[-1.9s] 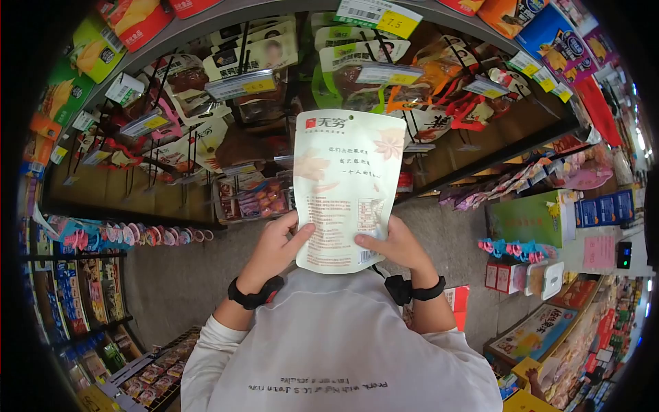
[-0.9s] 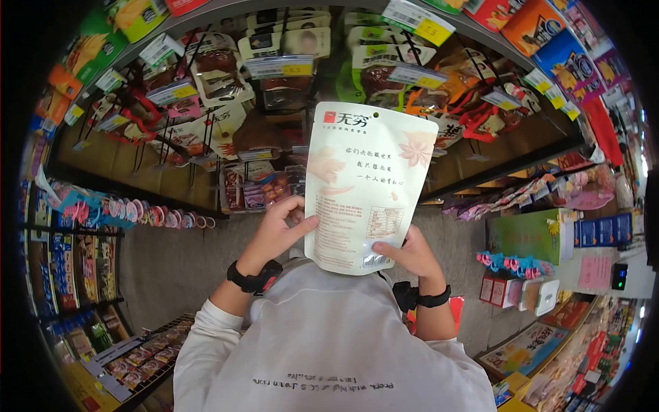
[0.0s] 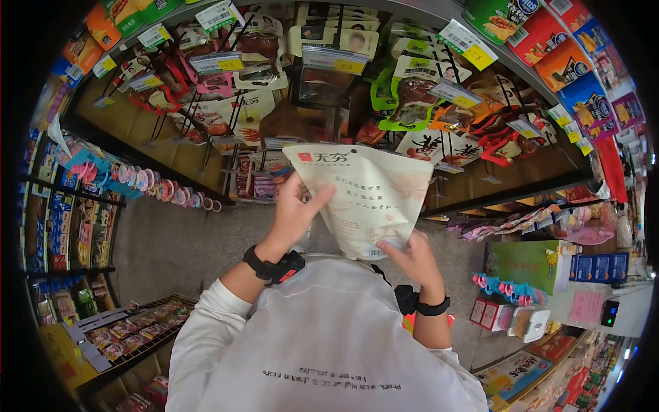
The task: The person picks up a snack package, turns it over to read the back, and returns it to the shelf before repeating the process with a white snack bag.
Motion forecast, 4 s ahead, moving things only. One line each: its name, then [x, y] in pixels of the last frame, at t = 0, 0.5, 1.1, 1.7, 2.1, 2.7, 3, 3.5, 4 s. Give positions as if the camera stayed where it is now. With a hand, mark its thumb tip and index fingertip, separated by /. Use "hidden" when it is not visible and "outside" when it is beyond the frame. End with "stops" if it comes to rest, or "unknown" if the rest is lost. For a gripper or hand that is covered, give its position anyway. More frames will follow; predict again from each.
white Wuqiong braised meat snack pouch: [364, 196] [364, 196] [366, 194] [398, 184] [397, 176] [388, 176] [381, 177] [378, 177] [377, 172]
left hand: [335, 193]/[328, 169] [334, 187]/[318, 163] [323, 176]/[314, 162] [362, 237]/[361, 201] [359, 237]/[357, 195] [357, 246]/[353, 187] [357, 243]/[349, 189] [350, 238]/[344, 190] [331, 210]/[319, 173]
right hand: [382, 245]/[384, 227] [389, 244]/[390, 232] [398, 239]/[394, 229] [432, 225]/[414, 215] [399, 247]/[413, 208] [389, 245]/[406, 206] [385, 244]/[402, 201] [381, 244]/[376, 219] [379, 245]/[374, 223]

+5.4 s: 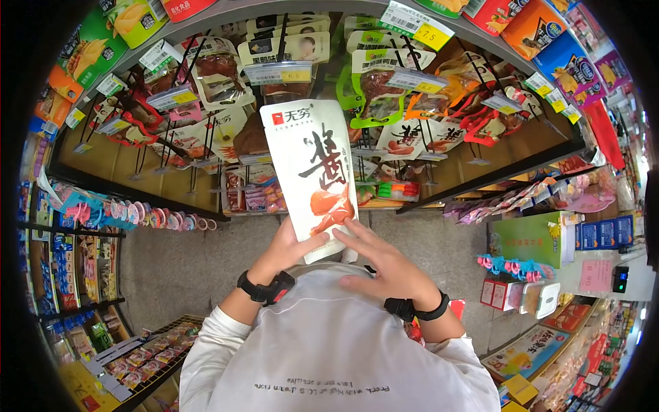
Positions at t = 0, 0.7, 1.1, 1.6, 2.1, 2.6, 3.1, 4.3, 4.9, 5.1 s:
white Wuqiong braised meat snack pouch: [315, 177] [337, 191] [334, 179] [379, 185] [386, 193] [357, 178] [361, 173] [357, 176] [367, 178] [362, 179]
left hand: [328, 241]/[327, 207] [308, 217]/[315, 218] [309, 213]/[313, 220] [349, 254]/[354, 209] [341, 234]/[333, 187] [332, 233]/[317, 194] [331, 249]/[321, 193] [336, 245]/[341, 224] [343, 244]/[347, 223] [341, 240]/[344, 221]
right hand: [348, 281]/[340, 229] [372, 232]/[373, 206] [375, 221]/[384, 191] [354, 237]/[357, 200] [402, 235]/[368, 211] [390, 213]/[373, 204] [369, 244]/[371, 207] [369, 245]/[368, 208] [375, 246]/[376, 209] [378, 244]/[382, 204]

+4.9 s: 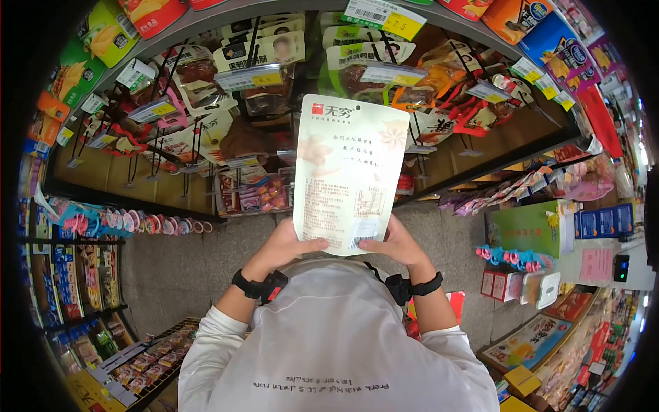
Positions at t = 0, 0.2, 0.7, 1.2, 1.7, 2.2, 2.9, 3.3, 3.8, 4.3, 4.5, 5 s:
white Wuqiong braised meat snack pouch: [349, 176] [344, 178] [345, 178] [347, 182] [346, 181] [348, 173] [335, 161] [327, 166] [330, 167] [330, 164] [330, 163] [335, 169]
left hand: [327, 244]/[331, 222] [325, 240]/[329, 221] [326, 246]/[329, 228] [328, 254]/[331, 232] [328, 256]/[329, 224] [330, 250]/[330, 216] [321, 234]/[319, 205] [316, 237]/[314, 210] [319, 237]/[318, 210] [319, 230]/[317, 205] [314, 233]/[313, 206] [318, 243]/[316, 214]
right hand: [360, 245]/[361, 207] [363, 243]/[366, 202] [362, 250]/[367, 205] [360, 260]/[353, 231] [357, 253]/[352, 225] [359, 249]/[353, 222] [498, 183]/[499, 167] [432, 324]/[422, 286] outside outside [375, 311]/[351, 308] [366, 232]/[361, 203]

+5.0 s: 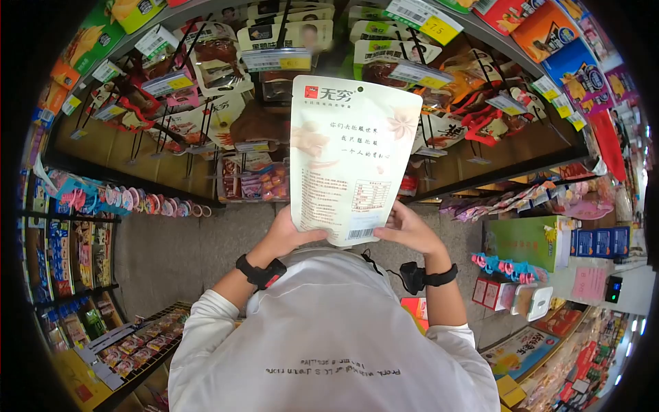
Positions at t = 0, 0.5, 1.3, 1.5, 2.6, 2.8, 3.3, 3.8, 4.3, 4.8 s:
white Wuqiong braised meat snack pouch: [350, 163] [345, 170] [343, 166] [343, 167] [328, 170] [347, 176] [421, 201] [410, 191] [414, 170] [415, 164]
left hand: [327, 235]/[327, 206] [324, 232]/[324, 209] [323, 233]/[324, 209] [323, 235]/[324, 210] [355, 233]/[356, 206] [367, 247]/[375, 214] [407, 209]/[411, 197] [403, 182]/[395, 182] [407, 163]/[397, 166] [408, 156]/[402, 156]
right hand: [376, 228]/[372, 199] [359, 229]/[353, 204] [356, 227]/[350, 205] [357, 229]/[351, 206] [371, 246]/[369, 217] [394, 230]/[409, 195] [425, 213]/[446, 184] [432, 185]/[429, 183] [437, 161]/[434, 159] [439, 153]/[436, 152]

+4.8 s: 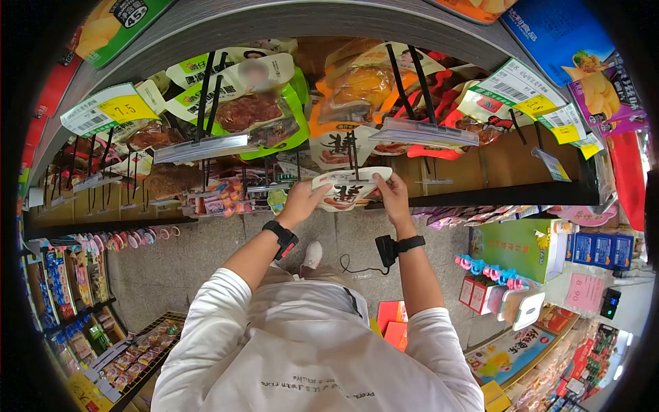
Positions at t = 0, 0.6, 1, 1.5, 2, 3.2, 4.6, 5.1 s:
white Wuqiong braised meat snack pouch: [348, 190] [346, 177] [341, 163] stops
white snack pouch with black calligraphy: [393, 145] [393, 145] [393, 145] [393, 145] [393, 145] [393, 145] [393, 145] [402, 162]
left hand: [329, 187]/[328, 184] [328, 168]/[317, 168] [321, 173]/[307, 149] [293, 232]/[293, 220] [256, 260]/[256, 247] [341, 242]/[338, 235] [332, 247]/[329, 240] [327, 249]/[325, 242]
right hand: [375, 177]/[373, 174] [370, 160]/[368, 159] [369, 146]/[369, 146] [375, 187]/[384, 180] [398, 234]/[398, 231] [406, 149]/[416, 142] [421, 146]/[436, 143] [420, 155]/[428, 148]

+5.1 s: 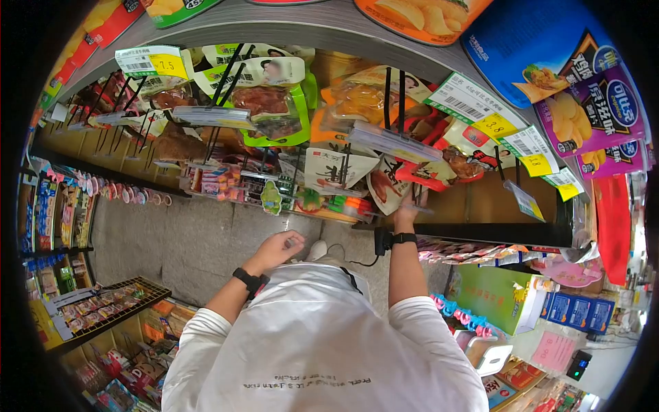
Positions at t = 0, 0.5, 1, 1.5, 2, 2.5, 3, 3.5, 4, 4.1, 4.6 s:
white snack pouch with black calligraphy: [391, 184] [393, 195] [386, 207] [391, 201] [396, 205] [393, 203] [398, 204] [394, 213] [387, 226] [389, 230] [350, 246]
left hand: [302, 248]/[301, 242] [304, 247]/[304, 241] [309, 252]/[309, 248] [320, 252]/[321, 246] [393, 193]/[394, 172] [393, 177]/[390, 167] [395, 182]/[392, 178] [388, 194]/[385, 187] [383, 212]/[380, 205] [382, 219]/[380, 211] [326, 237]/[322, 233]
right hand: [411, 183]/[420, 177] [408, 203]/[410, 198] [409, 218]/[411, 211] [410, 217]/[409, 210] [405, 218]/[405, 211] [412, 217]/[407, 212] [416, 217]/[409, 215] [410, 222]/[401, 219] [400, 242]/[395, 238] [401, 246]/[397, 242] [382, 253]/[378, 245]

